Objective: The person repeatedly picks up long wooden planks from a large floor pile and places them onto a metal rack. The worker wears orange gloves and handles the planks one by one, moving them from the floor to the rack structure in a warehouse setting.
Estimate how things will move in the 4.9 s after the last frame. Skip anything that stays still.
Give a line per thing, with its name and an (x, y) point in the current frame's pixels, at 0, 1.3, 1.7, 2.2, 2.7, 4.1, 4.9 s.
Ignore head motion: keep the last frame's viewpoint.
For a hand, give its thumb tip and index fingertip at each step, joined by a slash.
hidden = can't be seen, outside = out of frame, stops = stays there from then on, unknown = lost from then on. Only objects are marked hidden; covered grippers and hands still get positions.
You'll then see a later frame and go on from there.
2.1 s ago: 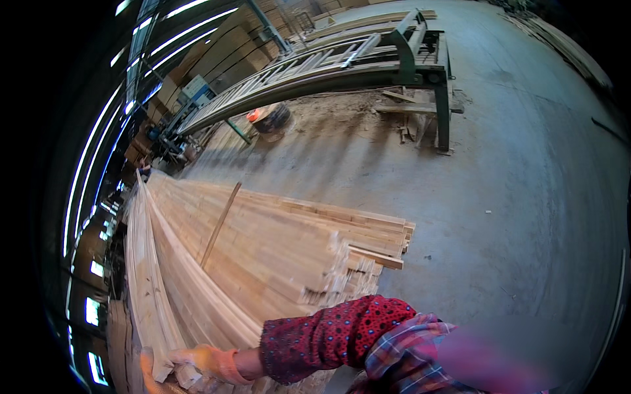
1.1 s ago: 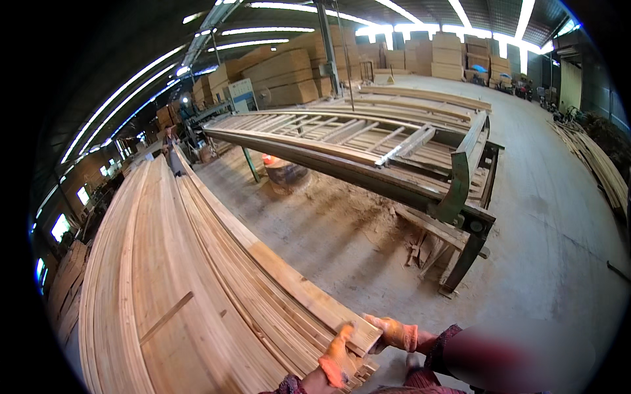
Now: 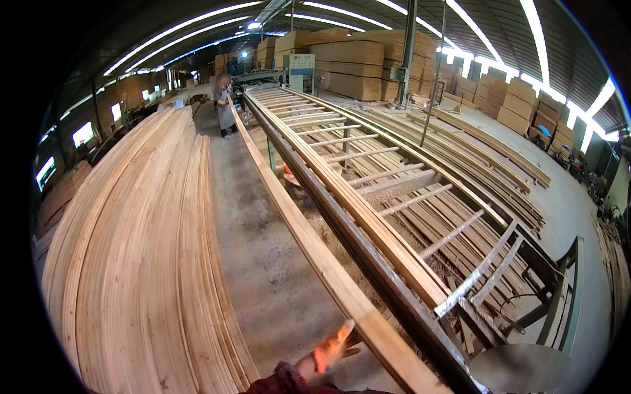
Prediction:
bundle of long wooden planks: (299, 231) (382, 174) (387, 186) (373, 177) (347, 171) hidden hidden
thin wooden plank: hidden hidden hidden hidden (254, 186) outside hidden
left hand: (351, 326)/(365, 335) (395, 175)/(400, 180) (405, 227)/(407, 239) (404, 231)/(407, 239) (350, 294)/(356, 301) unknown
right hand: (470, 371)/(458, 371) (435, 228)/(438, 228) (438, 226)/(437, 230) (431, 225)/(433, 232) (413, 243)/(416, 249) unknown

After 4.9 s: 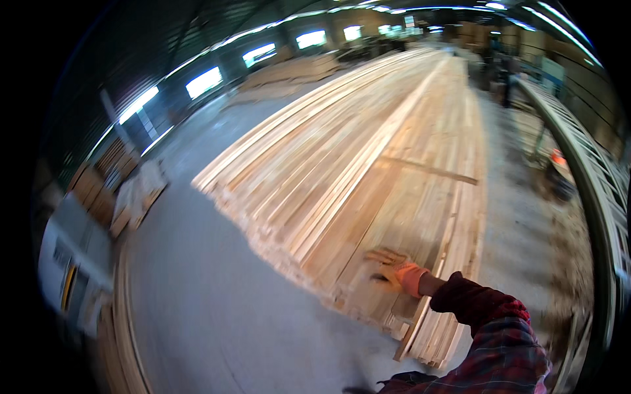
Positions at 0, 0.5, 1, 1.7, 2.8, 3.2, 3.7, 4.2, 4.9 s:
long wooden plank: hidden hidden (262, 130) (250, 121) (262, 101) (279, 113) (262, 118) (254, 126) (292, 128)
left hand: outside (252, 328)/(255, 322) (198, 227)/(210, 227) (198, 184)/(200, 177) (199, 189)/(202, 178) (202, 193)/(205, 182) (197, 186)/(201, 176) (198, 189)/(201, 178) (204, 199)/(207, 182)
right hand: (374, 284)/(369, 268) (376, 260)/(377, 243) (334, 191)/(347, 187) (219, 174)/(237, 162) (235, 147)/(252, 132) (258, 196)/(275, 182) (250, 187)/(257, 169) (217, 190)/(224, 167) (269, 183)/(290, 169)

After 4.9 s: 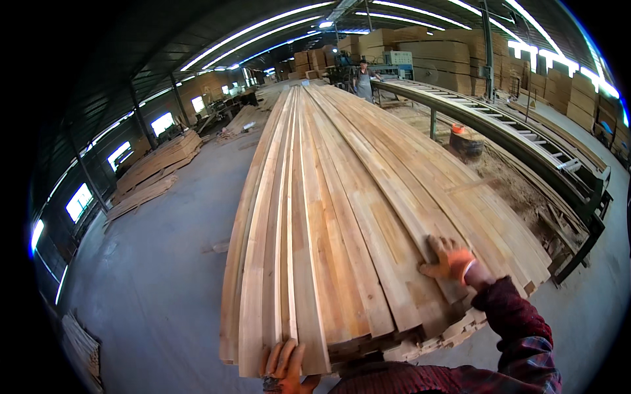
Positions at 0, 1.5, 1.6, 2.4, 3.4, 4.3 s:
bundle of long wooden planks: (278, 212) (278, 212) (278, 212) (278, 212) (282, 214) (280, 231)
left hand: (318, 374)/(302, 347) (322, 277)/(307, 259) (320, 277)/(308, 259) (324, 349)/(329, 314) (318, 355)/(348, 365) (254, 367)/(249, 356)
right hand: (425, 269)/(433, 238) (422, 274)/(425, 244) (423, 273)/(425, 244) (424, 289)/(422, 252) (340, 300)/(337, 308) (322, 353)/(314, 360)

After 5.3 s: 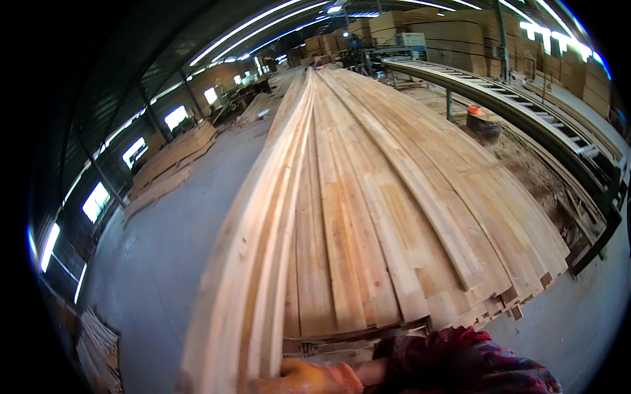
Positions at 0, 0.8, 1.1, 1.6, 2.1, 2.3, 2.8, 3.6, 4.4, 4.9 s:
bundle of long wooden planks: (271, 202) (476, 126) (526, 126) (559, 139) (569, 152) (568, 145) (568, 124) (540, 103) (551, 107) (545, 106)
left hand: (191, 384)/(192, 371) (589, 177)/(570, 141) (591, 158)/(589, 164) (597, 180)/(589, 184) (596, 205)/(593, 208) (592, 204)/(591, 206) (589, 166)/(589, 173) (545, 126)/(547, 137) (557, 120)/(559, 128) (562, 130)/(564, 135)
right hand: (272, 381)/(247, 378) (580, 166)/(543, 167) (591, 169)/(577, 173) (594, 186)/(585, 192) (597, 210)/(587, 213) (594, 204)/(588, 205) (600, 166)/(594, 170) (589, 159)/(587, 163) (598, 163)/(599, 163) (582, 143)/(582, 143)

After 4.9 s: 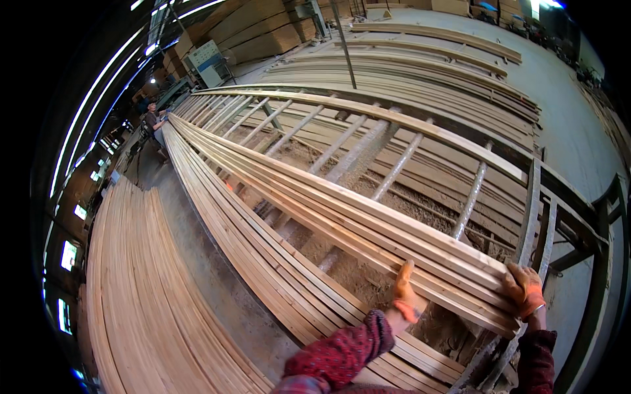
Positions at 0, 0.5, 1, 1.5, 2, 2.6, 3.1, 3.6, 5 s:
bundle of long wooden planks: (306, 200) (282, 209) (264, 200) (265, 202) (249, 188) (235, 188) (245, 193) (244, 192) (249, 181)
left hand: (410, 262)/(427, 259) (371, 279)/(379, 281) (337, 313)/(340, 294) (285, 291)/(263, 292) (290, 292)/(265, 290) (289, 292)/(266, 290) (255, 276)/(265, 286) (255, 272)/(266, 284) (257, 272)/(269, 281)
right hand: (508, 283)/(510, 269) (451, 306)/(461, 311) (450, 325)/(460, 321) (447, 329)/(455, 313) (450, 311)/(453, 308) (428, 315)/(437, 306) (390, 324)/(411, 296) (399, 320)/(411, 297) (396, 268)/(409, 259)

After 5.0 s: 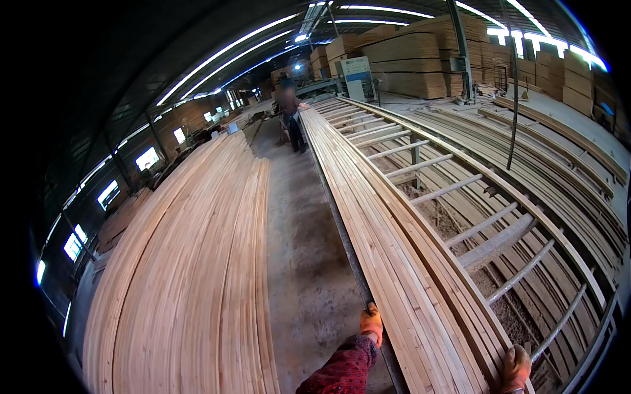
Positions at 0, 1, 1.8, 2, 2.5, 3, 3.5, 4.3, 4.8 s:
right hand: (510, 350)/(517, 346) (511, 353)/(519, 340) (510, 352)/(516, 341) (509, 352)/(517, 341) (513, 353)/(516, 343) (509, 354)/(514, 344) (509, 356)/(526, 336) unknown

